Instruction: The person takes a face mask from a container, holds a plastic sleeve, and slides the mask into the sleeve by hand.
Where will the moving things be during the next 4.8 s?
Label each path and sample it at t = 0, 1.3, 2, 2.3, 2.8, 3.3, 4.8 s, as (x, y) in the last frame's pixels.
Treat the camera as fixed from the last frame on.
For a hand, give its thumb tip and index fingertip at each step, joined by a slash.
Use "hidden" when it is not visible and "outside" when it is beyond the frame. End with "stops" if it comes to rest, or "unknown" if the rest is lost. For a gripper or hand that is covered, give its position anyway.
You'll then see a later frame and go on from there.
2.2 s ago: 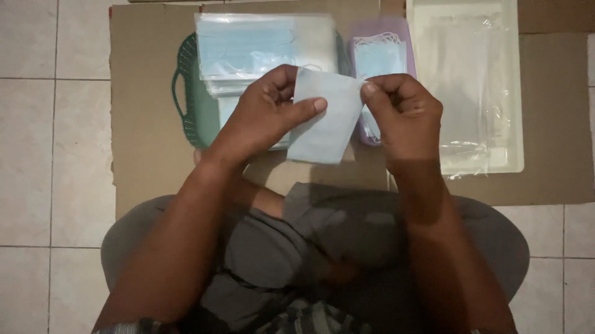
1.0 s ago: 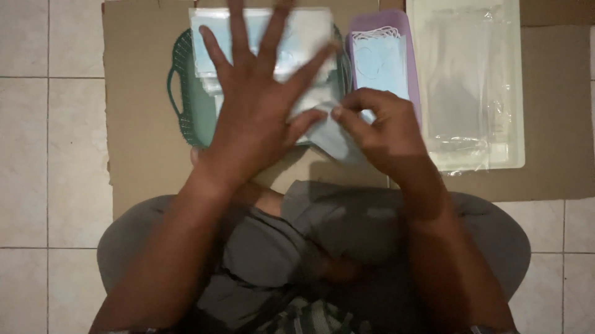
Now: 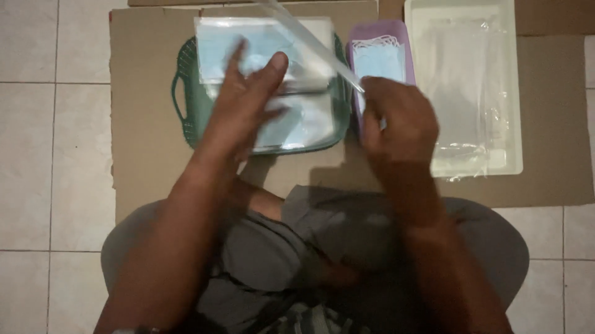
blue face mask in clear sleeve: (311, 45) (322, 142) (318, 144) (319, 125) (337, 117) (307, 108) (342, 76)
left hand: (279, 61)/(241, 39) (320, 95)/(324, 92) (330, 119)/(317, 81) (294, 96)/(287, 111) (300, 97)/(288, 58) (290, 66)/(288, 71) (269, 64)/(270, 65)
right hand: (377, 100)/(364, 85) (356, 93)/(341, 106) (327, 124)/(327, 130) (364, 110)/(359, 109) (378, 91)/(378, 95) (375, 88)/(366, 77) (410, 77)/(404, 67)

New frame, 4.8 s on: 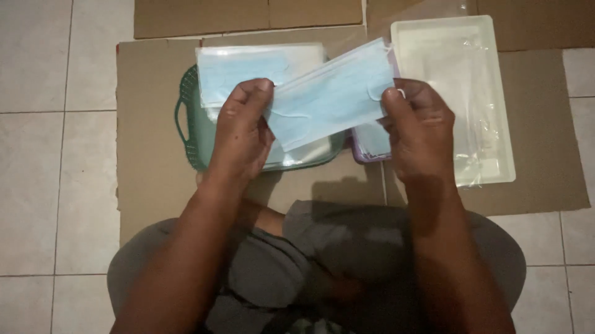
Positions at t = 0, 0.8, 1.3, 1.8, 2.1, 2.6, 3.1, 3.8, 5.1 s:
blue face mask in clear sleeve: (332, 96) (326, 149) (344, 108) (258, 152) (261, 150) (264, 137) stops
blue face mask: (375, 139) (375, 139) (375, 139) (375, 139) (375, 139) (375, 139) (375, 139) (372, 101) (332, 136)
left hand: (265, 86)/(266, 86) (312, 104)/(310, 108) (305, 128)/(301, 109) (230, 128)/(218, 106) (233, 139)/(214, 111) (278, 167)/(277, 153) (301, 175)/(304, 163) (298, 167)/(300, 160) (327, 118)/(331, 118)
right hand: (396, 93)/(391, 84) (361, 107)/(349, 99) (399, 88)/(401, 85) (311, 151)/(317, 126) (289, 187)/(286, 160) (292, 174)/(292, 150) (380, 135)/(388, 120) (388, 114)/(388, 116) (347, 111)/(341, 113)

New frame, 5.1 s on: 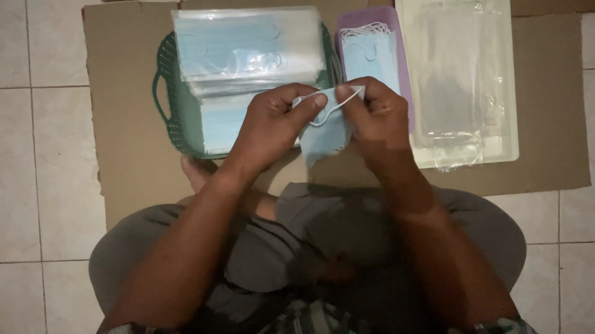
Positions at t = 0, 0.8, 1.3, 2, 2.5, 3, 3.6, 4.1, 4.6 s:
blue face mask: (327, 122) (301, 99) (285, 126) (317, 127) (315, 138) (277, 96) (278, 79) (317, 135) (300, 138)
left hand: (321, 97)/(326, 97) (270, 69)/(269, 72) (313, 93)/(310, 91) (326, 93)/(328, 85) (324, 100)/(325, 95) (252, 50)/(253, 62) (291, 75)/(289, 75) (334, 100)/(332, 102) (306, 87)/(306, 85)
right hand: (344, 88)/(337, 91) (368, 84)/(366, 84) (346, 90)/(361, 47) (344, 88)/(341, 94) (325, 103)/(323, 114) (358, 99)/(355, 95) (289, 155)/(285, 148) (338, 95)/(340, 89) (333, 95)/(329, 102)

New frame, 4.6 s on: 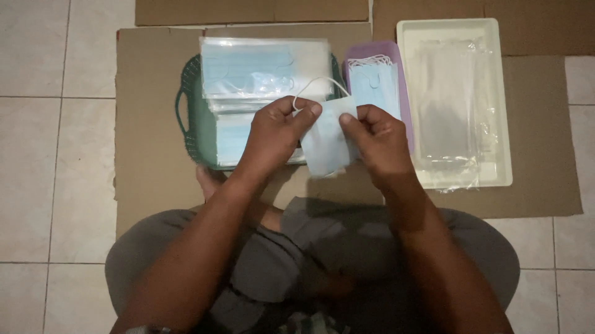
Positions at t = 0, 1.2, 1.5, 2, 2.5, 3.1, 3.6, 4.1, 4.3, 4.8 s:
blue face mask: (328, 135) (332, 138) (331, 126) (330, 141) (320, 151) (304, 114) (316, 129) (329, 149) (330, 149) (322, 148)
left hand: (317, 108)/(317, 105) (327, 141)/(342, 102) (324, 122)/(322, 102) (321, 112)/(328, 116) (329, 125)/(324, 129) (287, 82)/(251, 77) (312, 105)/(314, 95) (325, 108)/(334, 122) (317, 100)/(332, 118) (316, 109)/(325, 102)
right hand: (340, 116)/(337, 122) (338, 131)/(336, 125) (353, 110)/(355, 93) (356, 102)/(337, 114) (328, 140)/(327, 146) (329, 137)/(324, 126) (331, 124)/(353, 95) (358, 106)/(342, 119) (368, 102)/(346, 118) (411, 84)/(411, 79)

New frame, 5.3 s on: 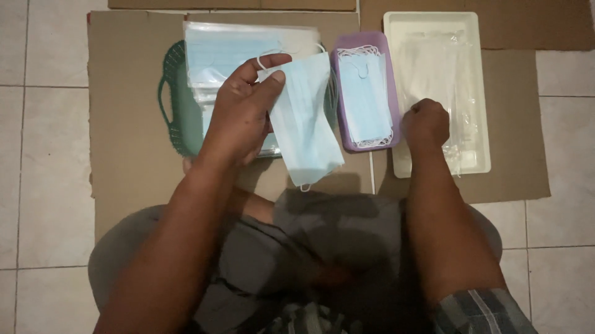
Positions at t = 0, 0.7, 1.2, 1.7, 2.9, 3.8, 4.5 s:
blue face mask: (303, 119) (314, 141) (321, 131) (325, 129) (332, 135) (358, 130) (349, 132)
clear plastic sleeve: (435, 102) (315, 120) (333, 119) (337, 120) (290, 60) (276, 61) (293, 62)
left hand: (282, 74)/(290, 60) (301, 91)/(306, 62) (314, 109)/(319, 104) (317, 119)/(326, 101) (250, 60)/(241, 57) (256, 56)/(256, 61) (277, 65)/(276, 71)
right hand: (419, 120)/(411, 124) (330, 110)/(334, 127) (345, 89)/(330, 106) (326, 106)/(323, 110) (328, 104)/(319, 113) (361, 105)/(357, 100) (337, 100)/(338, 95)

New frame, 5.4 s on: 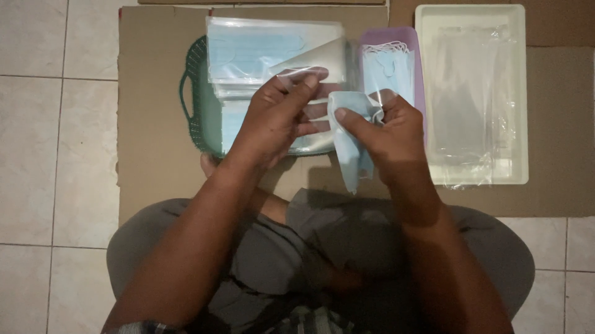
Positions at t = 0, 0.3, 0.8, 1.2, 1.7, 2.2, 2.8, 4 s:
blue face mask: (351, 137) (348, 141) (344, 142) (347, 149) (345, 140) (328, 135) (316, 115) (305, 87)
clear plastic sleeve: (311, 79) (315, 71) (320, 74) (322, 78) (316, 73) (306, 69) (299, 73) (293, 71)
left hand: (313, 77)/(323, 74) (330, 102)/(330, 78) (333, 111)/(336, 69) (330, 118)/(332, 67) (322, 115)/(296, 31) (300, 100)/(265, 8) (299, 101)/(270, 12) (316, 88)/(304, 61)
right hand: (333, 112)/(349, 105) (330, 115)/(346, 111) (352, 102)/(345, 104) (362, 98)/(363, 103) (354, 109)/(358, 105) (340, 117)/(338, 122) (339, 113)/(335, 108) (344, 113)/(339, 127)

